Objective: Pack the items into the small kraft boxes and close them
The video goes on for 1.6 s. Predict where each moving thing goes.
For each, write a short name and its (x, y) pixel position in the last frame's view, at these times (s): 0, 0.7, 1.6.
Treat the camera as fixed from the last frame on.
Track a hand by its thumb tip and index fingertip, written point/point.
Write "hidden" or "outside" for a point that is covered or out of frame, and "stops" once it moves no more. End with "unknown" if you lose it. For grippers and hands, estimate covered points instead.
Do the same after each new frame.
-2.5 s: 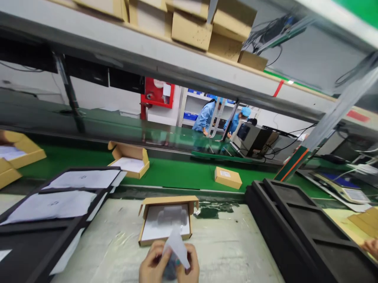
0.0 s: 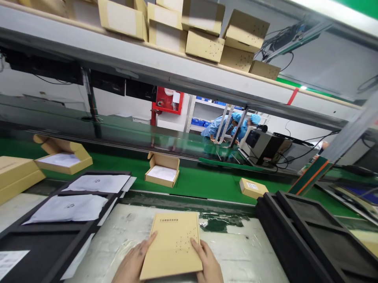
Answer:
small kraft box: (173, 244) (180, 225) (182, 225)
left hand: (144, 265)/(153, 237) (161, 205)/(167, 202) (162, 210)/(167, 207)
right hand: (202, 268)/(195, 242) (207, 216)/(203, 214) (210, 216)/(205, 214)

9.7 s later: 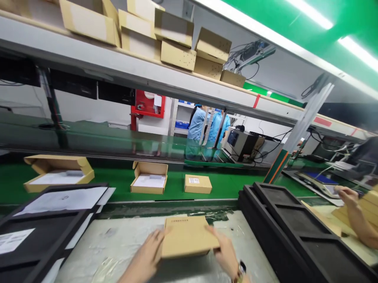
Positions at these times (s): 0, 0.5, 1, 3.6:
small kraft box: (187, 237) (180, 231) (178, 231) (184, 202)
small kraft box: (149, 178) (149, 178) (149, 178) (180, 174)
white barcode label: (13, 241) (13, 241) (13, 241) (182, 200)
left hand: (158, 256)/(170, 229) (161, 224)/(163, 219) (157, 222)/(161, 213) (177, 184)/(178, 184)
right hand: (214, 248)/(204, 228) (205, 218)/(203, 213) (205, 214)/(200, 213) (184, 217)/(178, 210)

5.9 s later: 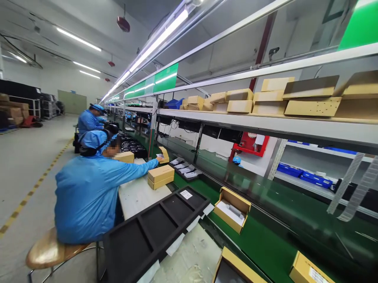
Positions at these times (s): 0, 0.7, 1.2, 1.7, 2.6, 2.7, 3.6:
small kraft box: (236, 270) (236, 270) (236, 270) (236, 270) outside outside outside

